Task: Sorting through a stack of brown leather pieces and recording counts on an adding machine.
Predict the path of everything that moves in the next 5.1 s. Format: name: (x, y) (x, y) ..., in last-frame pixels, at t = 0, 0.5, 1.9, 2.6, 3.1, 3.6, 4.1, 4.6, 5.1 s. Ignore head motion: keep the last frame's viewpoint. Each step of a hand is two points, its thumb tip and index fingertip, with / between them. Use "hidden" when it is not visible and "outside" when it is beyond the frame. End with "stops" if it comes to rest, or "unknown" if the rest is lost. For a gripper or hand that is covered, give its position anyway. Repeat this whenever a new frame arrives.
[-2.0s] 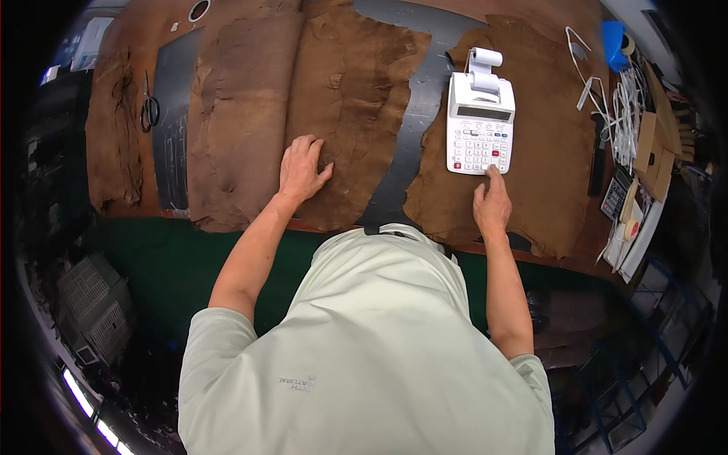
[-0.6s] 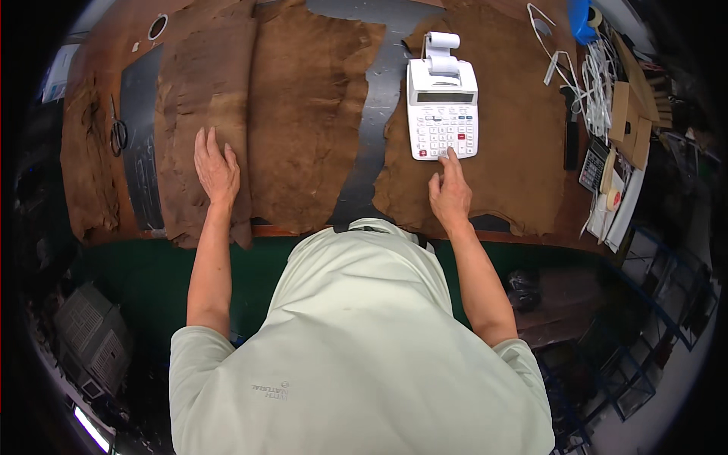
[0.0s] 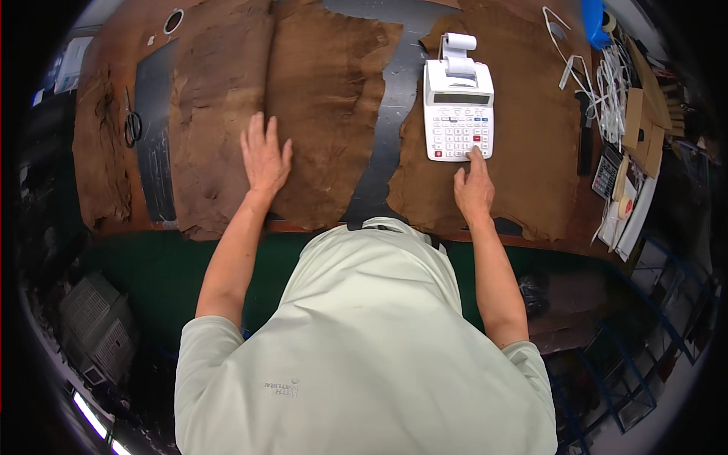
brown leather piece: (313, 114) (296, 116) (227, 130) (229, 122) (228, 120) (227, 116) (225, 122) stops
brown leather piece: hidden hidden (291, 125) (291, 125) (291, 125) (291, 125) (291, 125) (290, 122) (252, 117)
left hand: (289, 142)/(273, 119) (336, 142)/(330, 138) (196, 150)/(199, 147) (204, 149)/(202, 151) (203, 151)/(199, 152) (199, 146)/(198, 151) (238, 136)/(226, 125) (296, 135)/(289, 129) (228, 139)/(227, 143)
right hand: (462, 169)/(468, 153) (441, 177)/(444, 160) (446, 175)/(447, 159) (442, 174)/(445, 153) (442, 173)/(448, 151) (447, 168)/(451, 149) (466, 169)/(471, 152) (434, 180)/(436, 161) (435, 178)/(436, 162)

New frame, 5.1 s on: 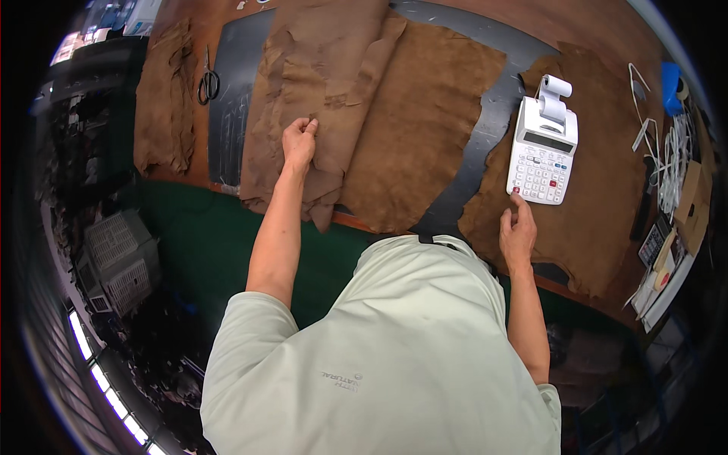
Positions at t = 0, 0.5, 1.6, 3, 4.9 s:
brown leather piece: (344, 105) (351, 105) (329, 89) (325, 94) hidden
brown leather piece: (392, 131) (392, 131) (392, 131) (392, 131) (328, 98)
left hand: (316, 120)/(313, 123) (335, 117)/(335, 111) (347, 119)/(324, 93) (319, 132)/(318, 108) (330, 112)/(315, 100)
right hand: (508, 212)/(513, 197) (505, 213)/(509, 198) (500, 211)/(501, 199) (520, 215)/(528, 196) (511, 217)/(514, 203)

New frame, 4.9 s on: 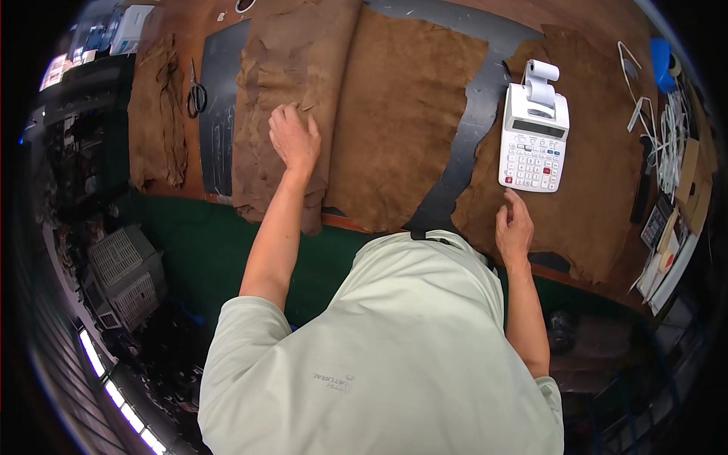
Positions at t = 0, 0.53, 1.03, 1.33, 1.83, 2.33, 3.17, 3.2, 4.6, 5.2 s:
large brown leather piece: (400, 119) (400, 119) (400, 119) (400, 119) (400, 119) (394, 120) (294, 108) (293, 108) (290, 98) (290, 98)
left hand: (314, 117)/(298, 106) (307, 140)/(296, 109) (305, 137)/(291, 109) (328, 140)/(304, 110) (347, 140)/(324, 112) (421, 150)/(413, 142) (247, 132)/(242, 129) (248, 131)/(239, 124) (331, 96)/(319, 75) (339, 86)/(316, 63)
right hand: (505, 208)/(507, 193) (506, 203)/(507, 189) (514, 205)/(519, 191) (516, 204)/(526, 187) (527, 202)/(536, 187) (507, 209)/(514, 192) (511, 204)/(513, 188) (511, 203)/(513, 186) (501, 210)/(504, 195) (493, 222)/(497, 210)

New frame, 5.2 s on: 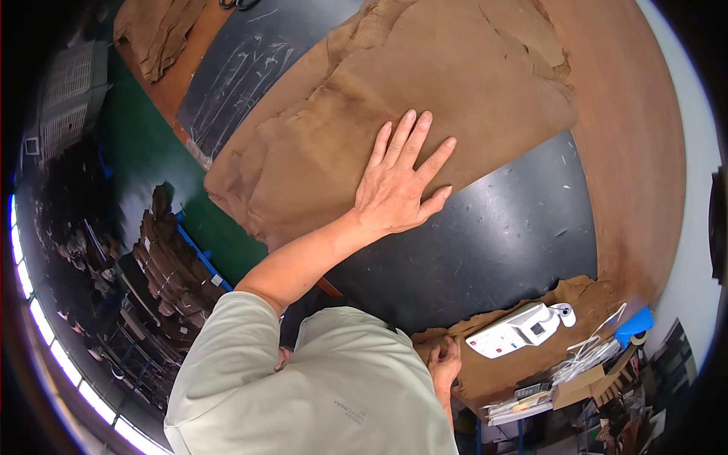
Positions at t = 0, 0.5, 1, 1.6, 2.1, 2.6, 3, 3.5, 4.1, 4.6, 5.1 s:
left hand: (445, 190)/(453, 141) (449, 184)/(457, 140) (396, 260)/(418, 241) (387, 258)/(413, 240) (387, 258)/(412, 238) (391, 252)/(417, 232) stops
right hand: (437, 347)/(445, 338) (440, 344)/(449, 336) (460, 351)/(475, 345) (461, 346)/(478, 340) (471, 346)/(486, 340) (472, 352)/(486, 348) (473, 351)/(487, 347) outside outside outside outside

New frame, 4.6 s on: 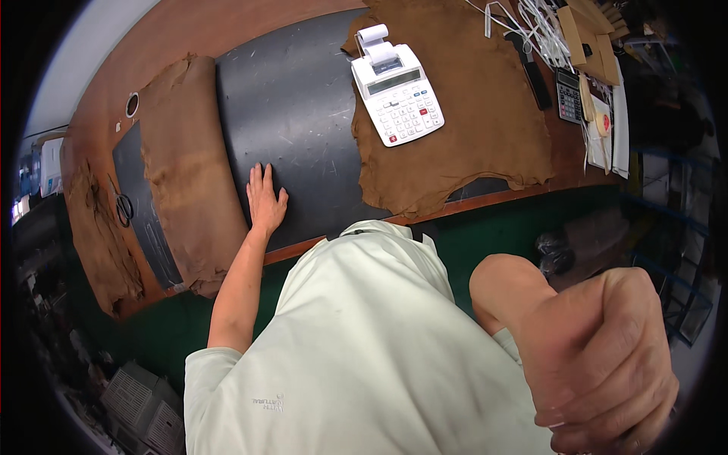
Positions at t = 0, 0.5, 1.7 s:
purple eyeglasses: hidden (363, 358) (535, 124)
right hand: outside (435, 279)/(422, 282) (536, 135)/(541, 133)

